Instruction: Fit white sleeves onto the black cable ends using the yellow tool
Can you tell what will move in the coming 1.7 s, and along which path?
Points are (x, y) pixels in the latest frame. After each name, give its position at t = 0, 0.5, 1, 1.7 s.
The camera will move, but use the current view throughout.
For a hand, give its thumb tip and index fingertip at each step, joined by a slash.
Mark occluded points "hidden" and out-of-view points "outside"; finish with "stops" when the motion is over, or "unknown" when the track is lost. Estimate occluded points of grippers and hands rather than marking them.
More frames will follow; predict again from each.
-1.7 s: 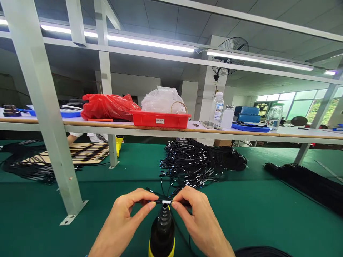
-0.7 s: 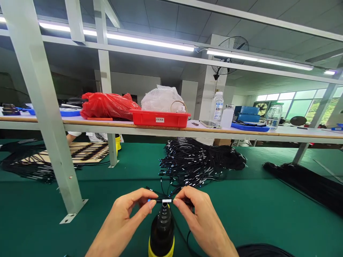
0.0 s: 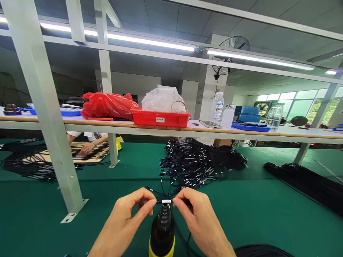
left hand: (156, 197)/(153, 211) (158, 199)/(159, 200) (158, 199)/(162, 201) (155, 201)/(154, 204)
right hand: (176, 197)/(177, 213) (178, 199)/(174, 207) (178, 199)/(174, 205) (175, 200)/(174, 212)

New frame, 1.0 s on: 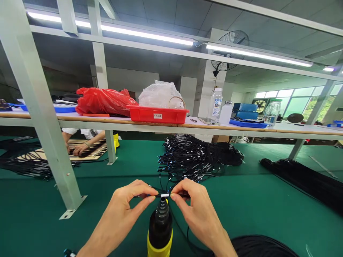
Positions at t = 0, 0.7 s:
left hand: (155, 195)/(160, 197) (152, 196)/(152, 199)
right hand: (175, 195)/(172, 200) (172, 196)/(171, 207)

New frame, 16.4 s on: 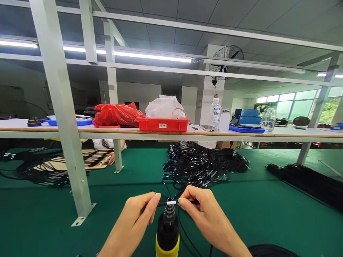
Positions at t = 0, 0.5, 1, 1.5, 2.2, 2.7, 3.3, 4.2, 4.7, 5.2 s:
black cable with white sleeve: (171, 203) (172, 199) (171, 198) (171, 198) (171, 198) (170, 198) (170, 200) (175, 182) hidden hidden
left hand: (160, 193)/(150, 220) (164, 191)/(151, 213) (165, 191)/(153, 209) (165, 192)/(153, 208) (165, 194)/(156, 204) (163, 191)/(153, 210) (160, 191)/(150, 216) (156, 186)/(156, 188) unknown
right hand: (180, 198)/(184, 212) (180, 195)/(181, 205) (180, 195)/(180, 204) (181, 195)/(180, 203) (181, 197)/(179, 201) (179, 195)/(181, 206) (179, 194)/(181, 208) (183, 184)/(180, 189) (191, 192)/(190, 185) (193, 207)/(192, 208)

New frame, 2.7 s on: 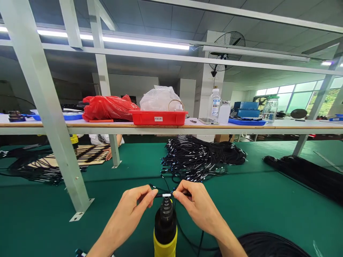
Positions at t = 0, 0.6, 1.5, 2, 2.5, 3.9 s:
black cable with white sleeve: (166, 195) (165, 197) (171, 178) hidden hidden hidden
black cable with white sleeve: hidden hidden hidden hidden outside (170, 215)
left hand: (158, 188)/(148, 208) (155, 188)/(144, 214) (151, 183)/(151, 184) unknown
right hand: (176, 191)/(178, 202) (175, 191)/(177, 205) (180, 180)/(176, 185) (189, 186)/(188, 179) (190, 201)/(190, 202) (181, 211)/(187, 221)

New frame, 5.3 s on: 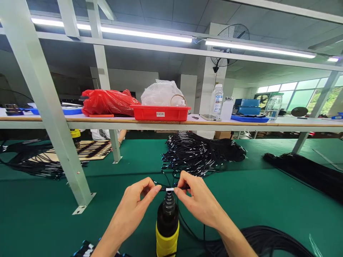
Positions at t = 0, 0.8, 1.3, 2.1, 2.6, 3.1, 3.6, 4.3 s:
left hand: (161, 184)/(151, 200) (161, 185)/(156, 191) (162, 182)/(154, 201) (160, 186)/(157, 194) (160, 186)/(158, 194) (159, 184)/(150, 204) (161, 185)/(157, 191) (161, 184)/(152, 204)
right hand: (179, 189)/(181, 194) (179, 188)/(178, 194) (180, 189)/(177, 195) (180, 189)/(176, 192) (181, 188)/(179, 193) (180, 187)/(177, 196) (180, 189)/(180, 193) (180, 184)/(183, 200)

